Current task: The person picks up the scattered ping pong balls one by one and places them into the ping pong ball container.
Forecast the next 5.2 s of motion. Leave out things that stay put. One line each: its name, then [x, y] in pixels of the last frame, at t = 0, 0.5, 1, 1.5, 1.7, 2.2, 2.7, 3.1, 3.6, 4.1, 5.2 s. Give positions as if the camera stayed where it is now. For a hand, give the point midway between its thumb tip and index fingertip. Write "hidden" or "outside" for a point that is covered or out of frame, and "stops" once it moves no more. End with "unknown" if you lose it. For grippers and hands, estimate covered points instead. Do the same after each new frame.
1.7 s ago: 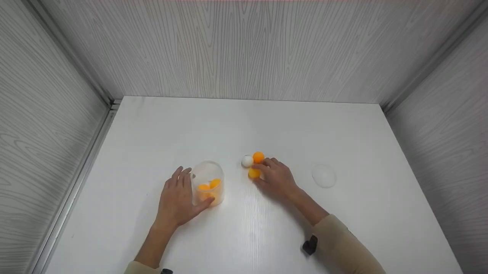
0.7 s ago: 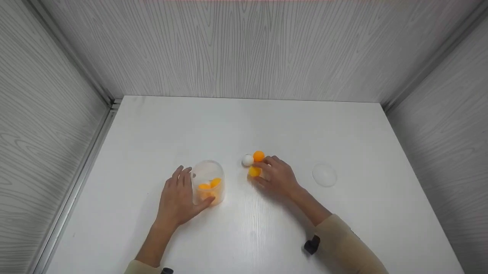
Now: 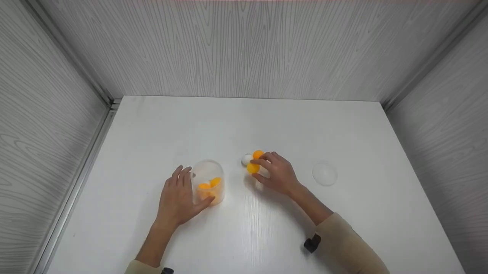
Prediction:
yellow-orange ping pong ball: [253, 167] [251, 165] [246, 162] [243, 159] [241, 158] [235, 158] [229, 160] [223, 162] [216, 167] [212, 167] [210, 167]
right hand: [249, 164] [247, 162] [243, 160] [239, 156] [237, 156] [232, 156] [225, 158] [220, 160] [212, 164] [209, 164] [205, 164]

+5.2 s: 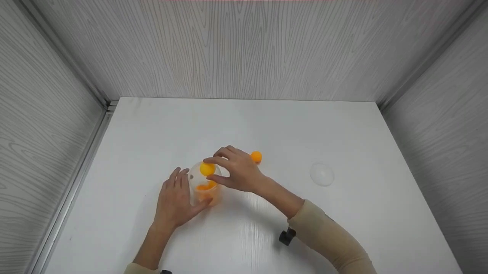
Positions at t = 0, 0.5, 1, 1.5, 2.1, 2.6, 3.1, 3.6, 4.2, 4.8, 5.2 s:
yellow-orange ping pong ball: [207, 168] [207, 178] stops
right hand: [203, 165] [204, 165] [211, 162] [220, 158] [230, 155] [237, 152] [241, 153] [245, 153] [249, 153] stops

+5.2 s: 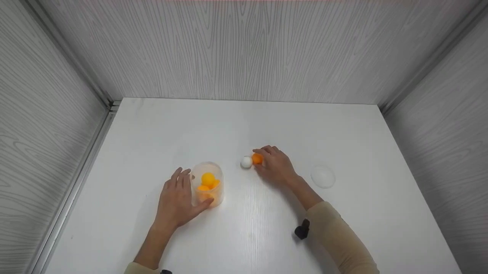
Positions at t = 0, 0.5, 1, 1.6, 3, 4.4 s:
deep orange ping pong ball: [257, 158] [257, 159] [258, 159] [261, 157] [260, 151] [245, 152]
right hand: [251, 155] [253, 155] [254, 156] [256, 152] [255, 147] [240, 150]

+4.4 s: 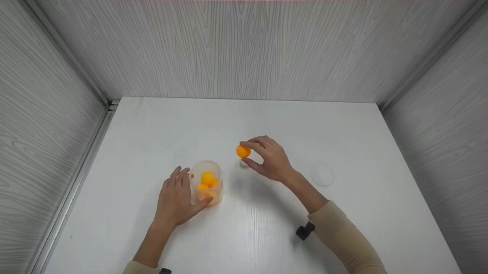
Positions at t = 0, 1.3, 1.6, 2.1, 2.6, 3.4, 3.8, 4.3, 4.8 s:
deep orange ping pong ball: [243, 151] [218, 161] [214, 162] [210, 167] hidden hidden hidden hidden hidden
right hand: [239, 148] [214, 158] [210, 160] [205, 165] [206, 166] [216, 163] [224, 161] [232, 158] [235, 158]

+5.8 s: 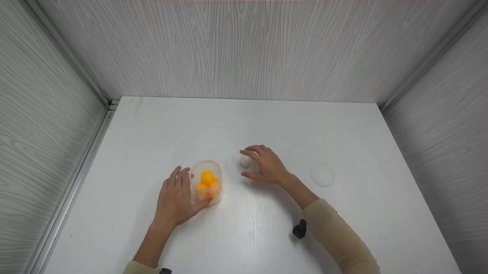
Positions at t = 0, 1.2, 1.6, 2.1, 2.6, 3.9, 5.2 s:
white ping pong ball: [245, 161] [245, 161] [245, 161] [245, 161] [244, 161] [240, 160] [236, 155]

